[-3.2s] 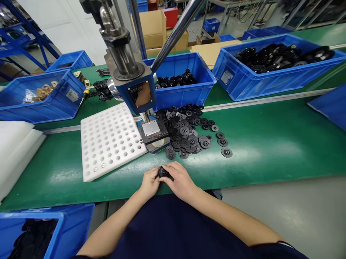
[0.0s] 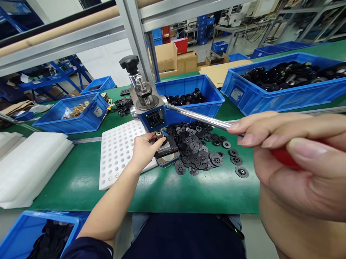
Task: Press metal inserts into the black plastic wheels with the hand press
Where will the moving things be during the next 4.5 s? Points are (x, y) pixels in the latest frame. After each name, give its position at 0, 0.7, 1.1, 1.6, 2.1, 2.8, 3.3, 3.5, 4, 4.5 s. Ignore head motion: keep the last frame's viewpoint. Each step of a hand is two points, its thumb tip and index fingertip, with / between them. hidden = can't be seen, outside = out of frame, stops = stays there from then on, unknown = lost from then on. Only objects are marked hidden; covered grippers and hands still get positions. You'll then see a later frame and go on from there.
chrome press lever with red knob: (216, 123) (204, 135) (199, 139) (192, 138) (194, 139) (194, 108) (193, 64) stops
black wheel assembly with metal insert: (160, 137) (160, 137) (159, 138) (159, 138) (160, 139) (155, 144) (169, 181) (172, 183) (175, 187) (192, 143)
left hand: (164, 138)/(163, 136) (163, 138)/(161, 136) (163, 138)/(161, 136) (163, 139)/(160, 136) (165, 138)/(159, 137) (160, 143)/(155, 142) (167, 178)/(170, 184) (168, 180)/(172, 184) (170, 182)/(172, 191) (168, 185)/(168, 183)

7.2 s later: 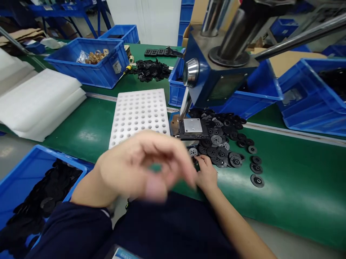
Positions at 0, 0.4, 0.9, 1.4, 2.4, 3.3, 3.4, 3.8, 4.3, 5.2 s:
flat black plastic wheel: (196, 164) (195, 163) (195, 164) (196, 162) (197, 161) (193, 166) (192, 166) (190, 167) (189, 167) (186, 165)
cylindrical metal insert: (129, 141) (129, 141) (123, 142) (123, 140) (108, 134) (186, 169) (186, 169) (185, 169) (185, 168) (183, 165)
left hand: (154, 141)/(154, 142) (134, 139)/(133, 138) (127, 141)/(127, 142) (123, 138)/(123, 139) (104, 131)/(102, 134) (190, 174)/(189, 171) (189, 173)/(188, 171) (189, 174)/(185, 172) (190, 174)/(187, 170) (189, 170)/(186, 168)
right hand: (191, 162)/(194, 157) (190, 161)/(194, 158) (192, 162)/(195, 156) (194, 162)/(194, 157) (195, 162)/(193, 157) (196, 170)/(191, 162) (194, 172)/(190, 162) (187, 181)/(192, 163) (183, 183)/(191, 163) (221, 150)/(225, 140)

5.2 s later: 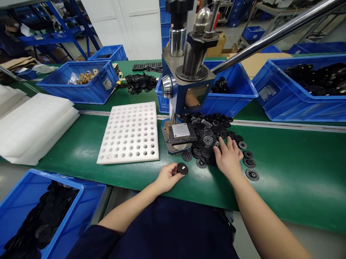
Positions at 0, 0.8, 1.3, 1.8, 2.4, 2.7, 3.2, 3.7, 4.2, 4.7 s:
black plastic wheel with hub: hidden (226, 143) (188, 171) (194, 175) (194, 177) (196, 172) (182, 175) (182, 176) (182, 174) (184, 174)
right hand: (214, 150)/(216, 140) (224, 142)/(225, 138) (187, 174)/(186, 165) (190, 177)/(192, 168) (190, 182)/(192, 172) (192, 176)/(195, 168) (178, 178)/(182, 170) (178, 177)/(182, 171) (177, 179)/(180, 170) (181, 175)/(185, 169)

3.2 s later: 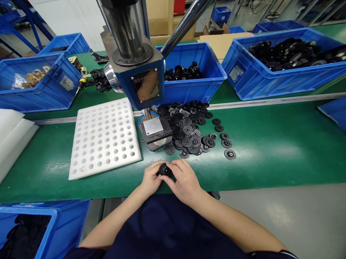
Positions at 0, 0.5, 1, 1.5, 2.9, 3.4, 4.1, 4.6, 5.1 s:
chrome press lever with red knob: (184, 26) (184, 26) (184, 26) (184, 26) outside (275, 33) (240, 106) (222, 113) (207, 114)
flat black plastic wheel: (163, 170) (164, 170) (164, 169) (166, 168) (151, 120) stops
black plastic wheel with hub: (165, 170) (166, 171) (166, 169) (169, 169) (151, 122) stops
cylindrical metal insert: (162, 171) (162, 171) (162, 170) (162, 170) (148, 115) stops
left hand: (167, 171)/(169, 167) (165, 171)/(169, 168) (166, 171)/(169, 167) (167, 169)/(167, 166) (155, 121)/(154, 116) (154, 120)/(155, 117) (156, 120)/(154, 115) (156, 120)/(152, 115) (156, 121)/(150, 116)

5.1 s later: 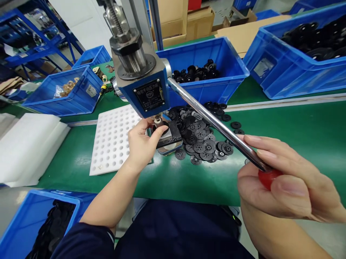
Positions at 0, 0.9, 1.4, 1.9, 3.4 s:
chrome press lever with red knob: (216, 124) (199, 118) (200, 119) (189, 30) (189, 30)
flat black plastic wheel: (160, 125) (160, 126) (159, 126) (164, 173) (200, 168)
black plastic wheel with hub: (161, 127) (160, 128) (160, 128) (166, 173) (201, 167)
cylindrical metal insert: (158, 121) (158, 122) (158, 121) (165, 173) (197, 173)
left hand: (164, 126)/(158, 122) (164, 124)/(157, 122) (165, 123)/(156, 122) (159, 172)/(162, 167) (175, 185)/(179, 179)
right hand: (298, 178)/(278, 154) (220, 141)/(216, 147) (224, 144)/(221, 148) unknown

